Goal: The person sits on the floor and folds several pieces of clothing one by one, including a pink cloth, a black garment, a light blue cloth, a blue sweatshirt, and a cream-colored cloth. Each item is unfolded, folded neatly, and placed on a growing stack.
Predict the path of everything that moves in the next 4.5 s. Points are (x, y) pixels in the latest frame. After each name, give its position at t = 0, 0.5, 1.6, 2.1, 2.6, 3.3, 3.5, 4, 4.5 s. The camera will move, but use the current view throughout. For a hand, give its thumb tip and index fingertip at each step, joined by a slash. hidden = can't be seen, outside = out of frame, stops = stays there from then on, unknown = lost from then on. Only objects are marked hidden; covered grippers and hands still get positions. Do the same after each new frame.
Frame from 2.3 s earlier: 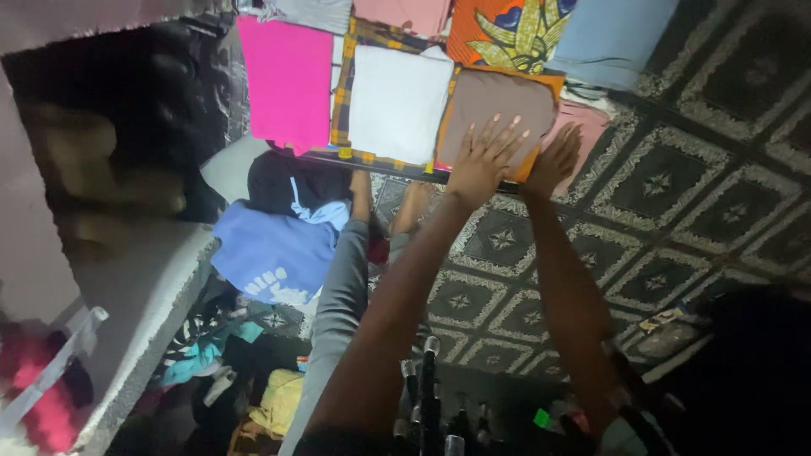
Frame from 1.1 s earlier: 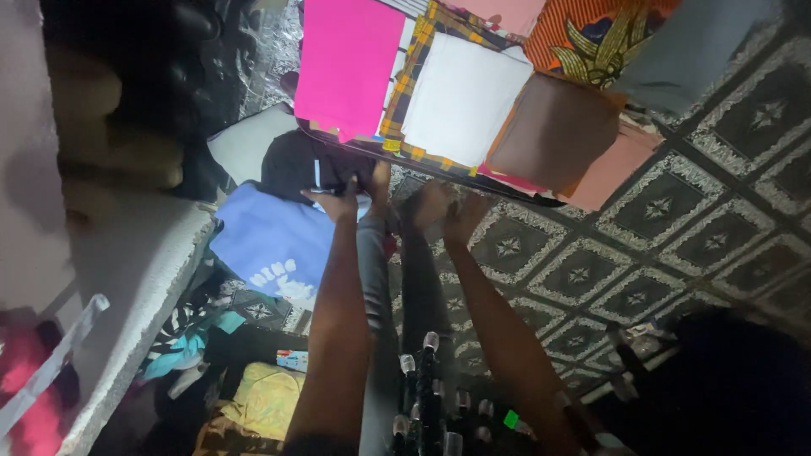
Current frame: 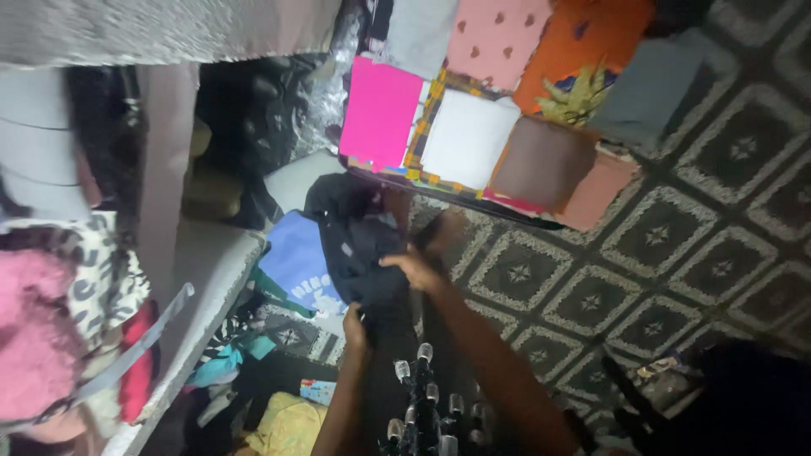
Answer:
black garment: (357, 247) (370, 317) outside outside hidden hidden hidden hidden hidden
left hand: (355, 301)/(364, 300) (268, 371)/(294, 326) unknown
right hand: (383, 257)/(381, 243) (406, 320)/(394, 295) unknown

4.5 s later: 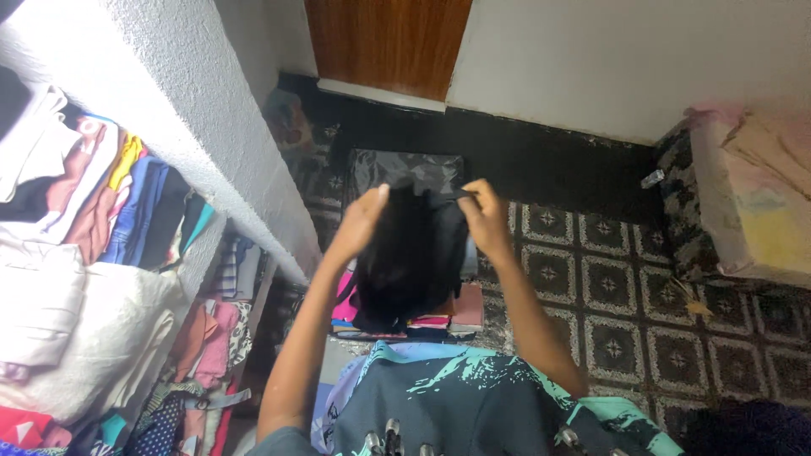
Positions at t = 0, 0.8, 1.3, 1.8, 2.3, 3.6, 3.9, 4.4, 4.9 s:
black garment: (411, 253) (406, 208) (449, 189) (420, 269) (404, 264) (373, 262) (373, 264) (375, 266) (383, 278)
left hand: (384, 191)/(388, 199) (414, 222)/(391, 159) (409, 291)/(417, 266) (394, 254)/(417, 234) (376, 192)/(407, 200) (345, 240)/(385, 233) (352, 245)/(388, 239) (366, 249)/(397, 244) (365, 251)/(388, 242)
right hand: (461, 195)/(462, 194) (413, 216)/(412, 202) (483, 94)/(483, 95) (429, 214)/(438, 216) (417, 277)/(405, 263) (377, 274)/(364, 272) (386, 258)/(366, 264) (376, 318)/(381, 254) (396, 288)/(405, 246)

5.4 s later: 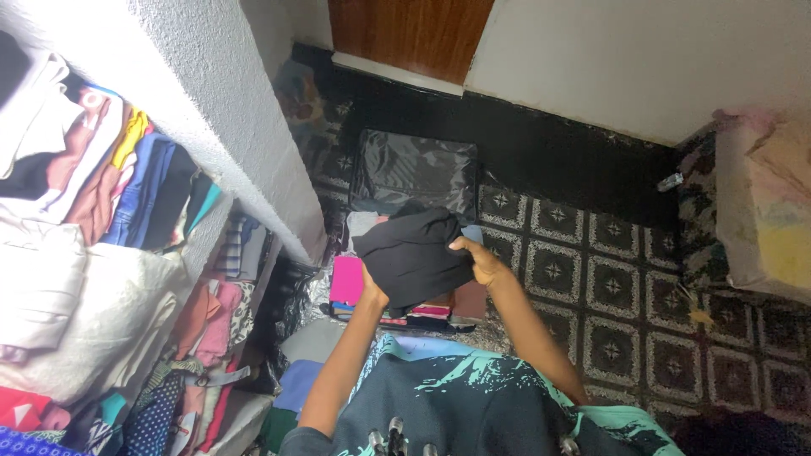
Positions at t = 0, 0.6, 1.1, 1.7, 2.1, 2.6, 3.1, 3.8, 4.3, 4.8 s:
black garment: (413, 257) (432, 277) (424, 273) (413, 270) (411, 277) (427, 283) (449, 270) (494, 236) (495, 229) (488, 228)
left hand: (378, 243)/(400, 236) (390, 244)/(408, 238) (384, 236)/(419, 231) (382, 234)/(405, 244) (398, 269)/(405, 271) (415, 271)/(406, 265) (440, 256)/(428, 257) (477, 252)/(473, 237) (488, 242)/(486, 222) (470, 249)/(463, 235)
right hand: (453, 245)/(440, 241) (478, 276)/(449, 255) (447, 231)/(445, 218) (427, 255)/(430, 248) (418, 256)/(448, 252) (448, 241)/(433, 242) (456, 268)/(452, 273) (501, 235)/(502, 233) (494, 227)/(502, 213) (483, 227)/(488, 216)

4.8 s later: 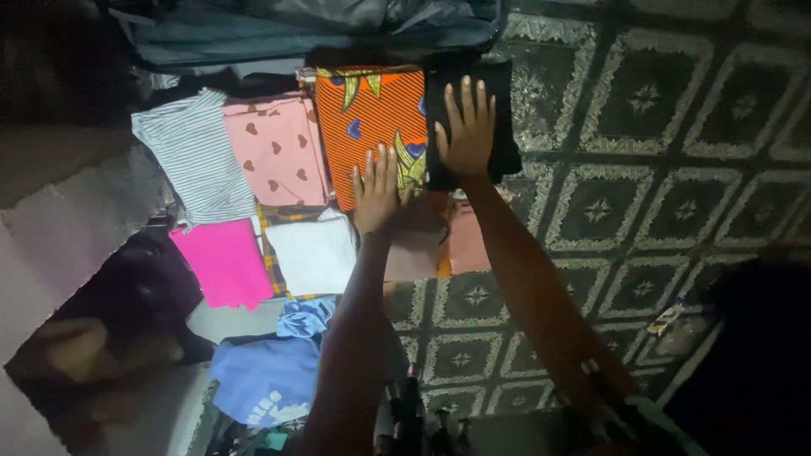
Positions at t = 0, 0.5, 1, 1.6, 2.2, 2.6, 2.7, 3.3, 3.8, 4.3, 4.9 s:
light blue cloth with strings: (305, 317) (305, 317) (305, 317) (305, 317) (311, 317) (267, 386) (257, 428) outside hidden hidden hidden
left hand: (411, 184)/(389, 150) (408, 195)/(390, 163) (416, 222)/(388, 192) (343, 324)/(334, 299) (286, 333)/(279, 330) (242, 442)/(256, 439) outside unknown
right hand: (437, 122)/(449, 85) (433, 122)/(441, 92) (420, 106)/(425, 76) (357, 233)/(367, 209) (367, 225)/(381, 203) (338, 324)/(340, 312) (321, 420)/(295, 400) outside unknown

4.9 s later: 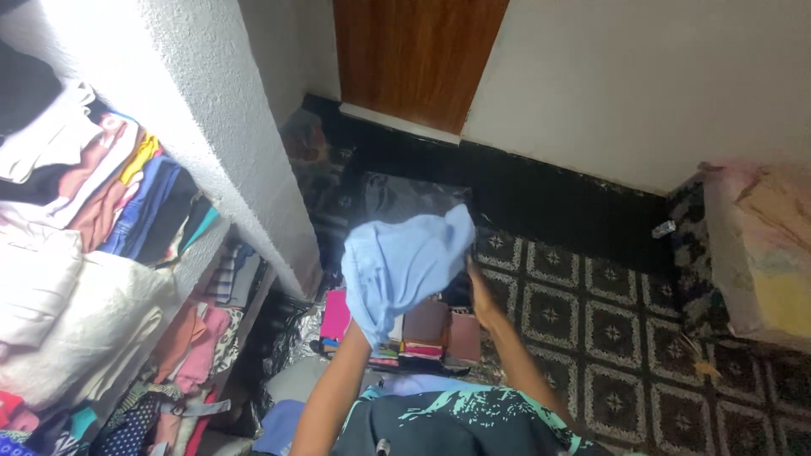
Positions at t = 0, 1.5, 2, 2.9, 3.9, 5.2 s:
light blue cloth with strings: (403, 263) (444, 271) (434, 270) (432, 259) (491, 274) (426, 262)
left hand: (382, 256)/(401, 254) (370, 260)/(381, 253) (358, 250)/(361, 254) (366, 253)/(372, 247) (385, 254)/(372, 225) (409, 221)/(410, 223)
right hand: (471, 260)/(449, 269) (524, 236)/(499, 238) (498, 256)/(499, 251) (502, 254)/(499, 236) (581, 262)/(587, 263) (465, 286)/(475, 268)

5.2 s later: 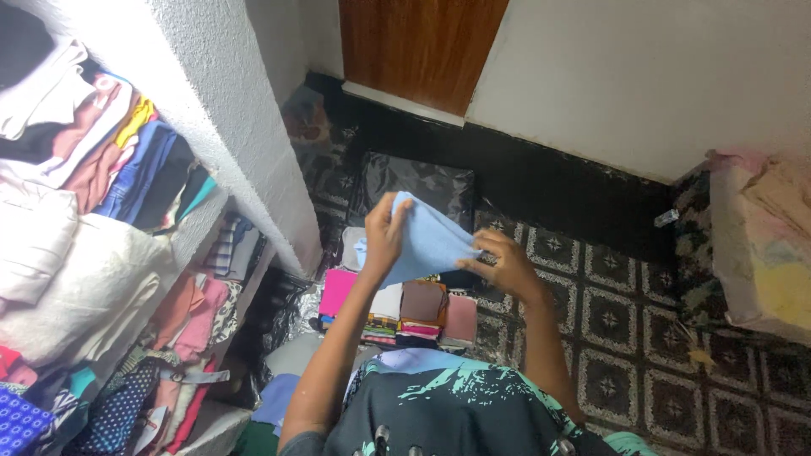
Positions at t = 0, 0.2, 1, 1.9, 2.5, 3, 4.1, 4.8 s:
light blue cloth with strings: (424, 243) (434, 253) (420, 244) (400, 256) (399, 258) (409, 271) (417, 307) (393, 327)
left hand: (408, 201)/(409, 204) (411, 201)/(411, 204) (346, 229)/(355, 223) (365, 261)/(383, 244) (366, 256)/(381, 244) (380, 261)/(397, 257) (370, 278)/(393, 289) (358, 299)/(382, 310)
right hand: (462, 268)/(473, 251) (486, 262)/(481, 254) (430, 245)/(410, 242) (417, 247)/(406, 241) (399, 269)/(416, 254) (427, 268)/(412, 263) (434, 298)/(421, 294) (405, 313)/(394, 313)

